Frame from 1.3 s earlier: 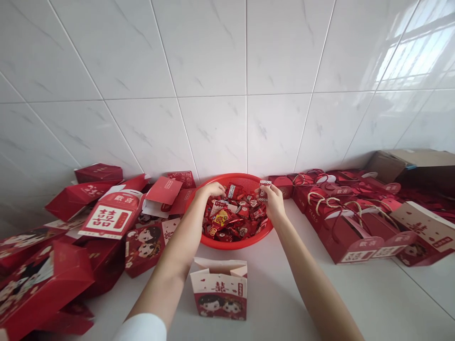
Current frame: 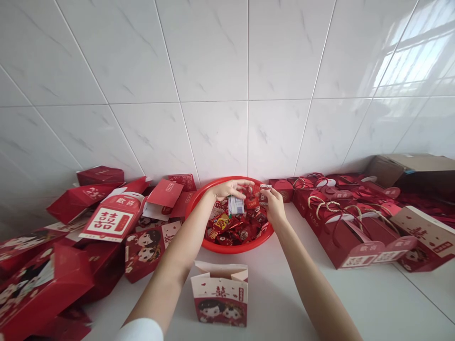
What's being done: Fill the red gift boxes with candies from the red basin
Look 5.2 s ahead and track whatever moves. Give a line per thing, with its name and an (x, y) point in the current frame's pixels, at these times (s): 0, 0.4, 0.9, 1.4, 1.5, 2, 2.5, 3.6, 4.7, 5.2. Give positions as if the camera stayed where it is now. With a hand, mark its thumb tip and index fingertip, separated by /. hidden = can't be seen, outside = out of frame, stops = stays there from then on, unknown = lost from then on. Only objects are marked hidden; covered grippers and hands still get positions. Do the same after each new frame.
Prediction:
white candy packet with red print: hidden hidden hidden hidden hidden hidden (241, 190) (220, 197) stops
left hand: (245, 199)/(255, 184) (238, 199)/(249, 189) (242, 186)/(249, 177) (251, 185)/(253, 180) (244, 188)/(246, 185) (219, 215)/(226, 215) (240, 189)/(239, 185) (218, 218)/(223, 214) (234, 198)/(237, 192) (220, 223)/(220, 218)

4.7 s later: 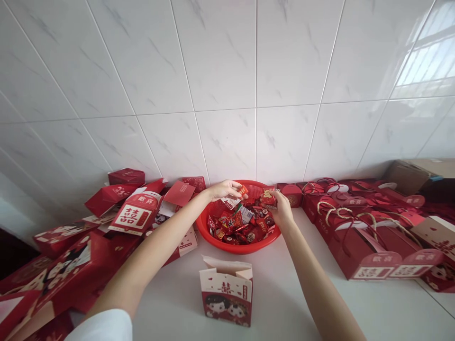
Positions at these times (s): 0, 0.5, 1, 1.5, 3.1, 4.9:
handful of red wrapped candies: (269, 197) (266, 198) (268, 199) (266, 200) (257, 196) (254, 200)
left hand: (241, 200)/(245, 194) (228, 224)/(228, 219) (228, 199)/(228, 197) (237, 202)/(235, 199) (221, 218)/(227, 216) (238, 212)/(233, 212)
right hand: (268, 191)/(270, 193) (267, 193)/(270, 194) (267, 193)/(268, 193) (266, 192)/(266, 194) (256, 190)/(257, 193) (247, 202)/(251, 204)

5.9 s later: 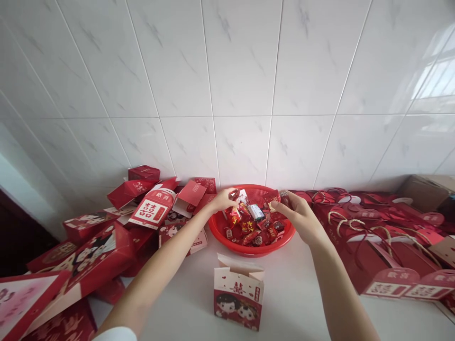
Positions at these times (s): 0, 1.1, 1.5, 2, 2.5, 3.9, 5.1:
handful of red wrapped candies: (277, 200) (277, 199) (279, 199) (282, 199) (266, 204) (275, 204) (276, 202)
left hand: (238, 207)/(240, 193) (244, 213)/(254, 211) (226, 232)/(235, 238) (235, 231)/(232, 229) (258, 202)/(261, 194) (244, 214)/(245, 212) unknown
right hand: (270, 200)/(274, 207) (274, 199)/(274, 203) (276, 200)/(276, 205) (279, 198)/(276, 200) (264, 203)/(262, 206) (275, 200)/(271, 201) (275, 202)/(274, 204)

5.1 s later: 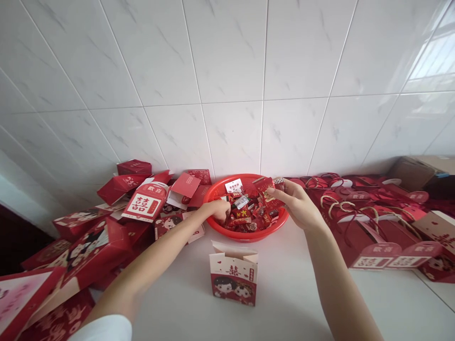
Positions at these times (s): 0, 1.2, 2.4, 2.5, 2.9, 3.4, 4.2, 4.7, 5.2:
red and cream gift box with cartoon couple: (234, 276) (234, 276) (234, 276) (238, 270) (244, 260) stops
handful of red wrapped candies: (267, 189) (266, 189) (267, 198) (266, 203) (257, 229) (247, 234) (247, 239) hidden hidden
right hand: (266, 188)/(266, 191) (266, 188)/(265, 191) (266, 201)/(262, 200) (265, 208)/(262, 207) (262, 234)/(254, 227) (250, 242)/(244, 236) (242, 230)/(248, 226) (240, 224)/(246, 227) (249, 228)/(245, 229)

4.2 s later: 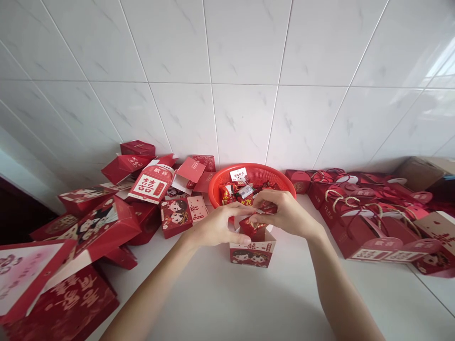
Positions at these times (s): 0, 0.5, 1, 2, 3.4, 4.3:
red and cream gift box with cartoon couple: (252, 245) (251, 245) (251, 245) (267, 236) (259, 233) outside
left hand: (252, 245)/(258, 215) (252, 243)/(256, 212) (252, 243)/(258, 214) (254, 209)/(252, 182) (251, 208)/(252, 200) (259, 211)/(250, 221)
right hand: (252, 216)/(257, 212) (251, 210)/(257, 213) (259, 214)/(255, 215) (279, 207)/(278, 211) (276, 213)/(278, 220) outside

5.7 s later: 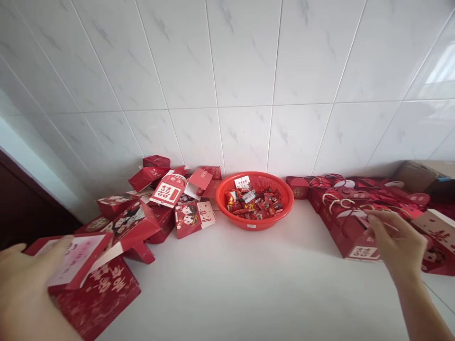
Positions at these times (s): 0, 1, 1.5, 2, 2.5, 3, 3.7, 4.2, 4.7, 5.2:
red gift box with pink picture panel: hidden hidden (245, 241) (250, 261) (249, 237) (249, 236) (251, 242) stops
small bunch of red wrapped candies: hidden hidden hidden hidden hidden hidden hidden hidden (262, 201) (260, 190)
right hand: (365, 216)/(366, 213) (347, 218)/(344, 218) (292, 222)/(290, 211) (249, 238)/(245, 238) (255, 222)/(268, 229) (254, 218)/(267, 229) (268, 198)/(272, 209) (267, 200)/(265, 202) (269, 208)/(262, 202) (266, 196)/(262, 186)

